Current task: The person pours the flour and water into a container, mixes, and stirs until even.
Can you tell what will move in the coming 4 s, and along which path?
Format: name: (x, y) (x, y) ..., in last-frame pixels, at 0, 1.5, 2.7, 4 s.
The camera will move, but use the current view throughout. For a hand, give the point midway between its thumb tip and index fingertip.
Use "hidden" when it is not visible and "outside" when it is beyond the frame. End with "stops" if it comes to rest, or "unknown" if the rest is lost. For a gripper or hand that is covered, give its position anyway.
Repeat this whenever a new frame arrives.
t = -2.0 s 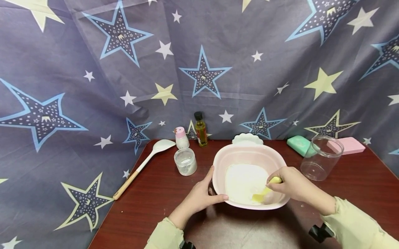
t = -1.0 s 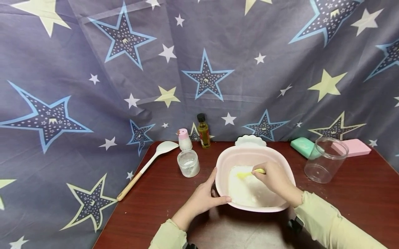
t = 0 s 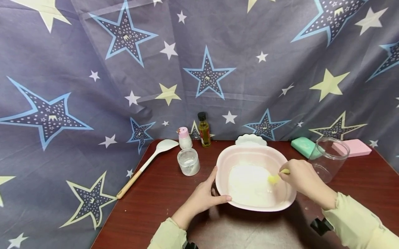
small yellow spoon: (279, 176) (248, 185) (276, 172) (257, 188)
right hand: (275, 174) (246, 182) (273, 172) (254, 184)

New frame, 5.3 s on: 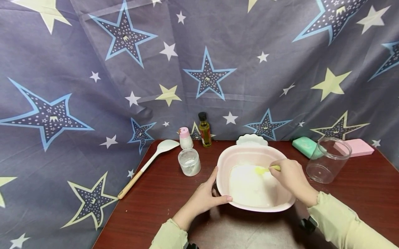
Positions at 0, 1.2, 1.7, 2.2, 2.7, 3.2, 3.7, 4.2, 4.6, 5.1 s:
small yellow spoon: (268, 169) (274, 191) (252, 187) (258, 173) (274, 169) (280, 175) (281, 188) (262, 189) (256, 180) (270, 182)
right hand: (266, 169) (270, 188) (251, 183) (255, 172) (272, 170) (280, 175) (276, 185) (259, 185) (255, 178) (268, 179)

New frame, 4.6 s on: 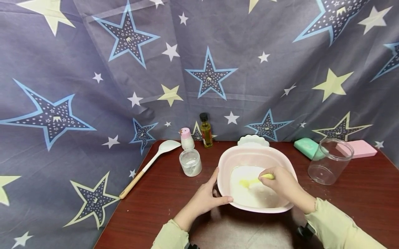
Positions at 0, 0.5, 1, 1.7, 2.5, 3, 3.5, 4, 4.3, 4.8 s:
small yellow spoon: (257, 181) (271, 183) (285, 191) (261, 189) (263, 169) (278, 171) (285, 184) (277, 191) (267, 190) (255, 182)
right hand: (255, 179) (269, 180) (281, 188) (259, 186) (260, 170) (278, 173) (282, 181) (273, 187) (264, 186) (253, 178)

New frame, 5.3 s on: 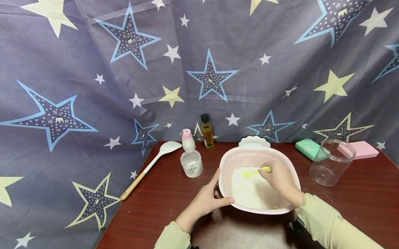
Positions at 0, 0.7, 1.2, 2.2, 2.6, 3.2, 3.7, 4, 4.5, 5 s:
small yellow spoon: (257, 172) (275, 169) (284, 181) (254, 187) (254, 176) (271, 171) (281, 180) (282, 193) (262, 195) (253, 180)
right hand: (256, 170) (274, 169) (281, 179) (252, 185) (253, 175) (269, 171) (278, 180) (279, 191) (259, 192) (252, 181)

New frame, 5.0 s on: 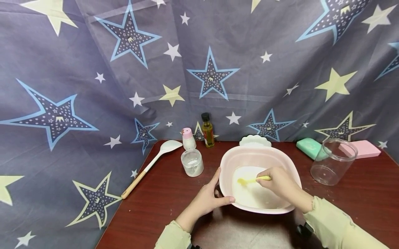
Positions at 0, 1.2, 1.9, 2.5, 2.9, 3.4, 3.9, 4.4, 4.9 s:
small yellow spoon: (254, 180) (284, 176) (272, 193) (258, 181) (266, 170) (282, 172) (287, 189) (268, 193) (256, 181)
right hand: (253, 181) (282, 176) (269, 190) (257, 179) (264, 171) (279, 174) (284, 188) (265, 191) (255, 180)

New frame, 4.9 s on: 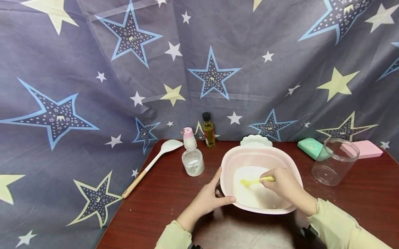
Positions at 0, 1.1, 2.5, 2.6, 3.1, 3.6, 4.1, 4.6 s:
small yellow spoon: (257, 181) (283, 177) (251, 185) (251, 182) (263, 167) (282, 169) (285, 184) (267, 191)
right hand: (256, 180) (282, 179) (249, 182) (249, 180) (261, 167) (279, 170) (282, 183) (263, 187)

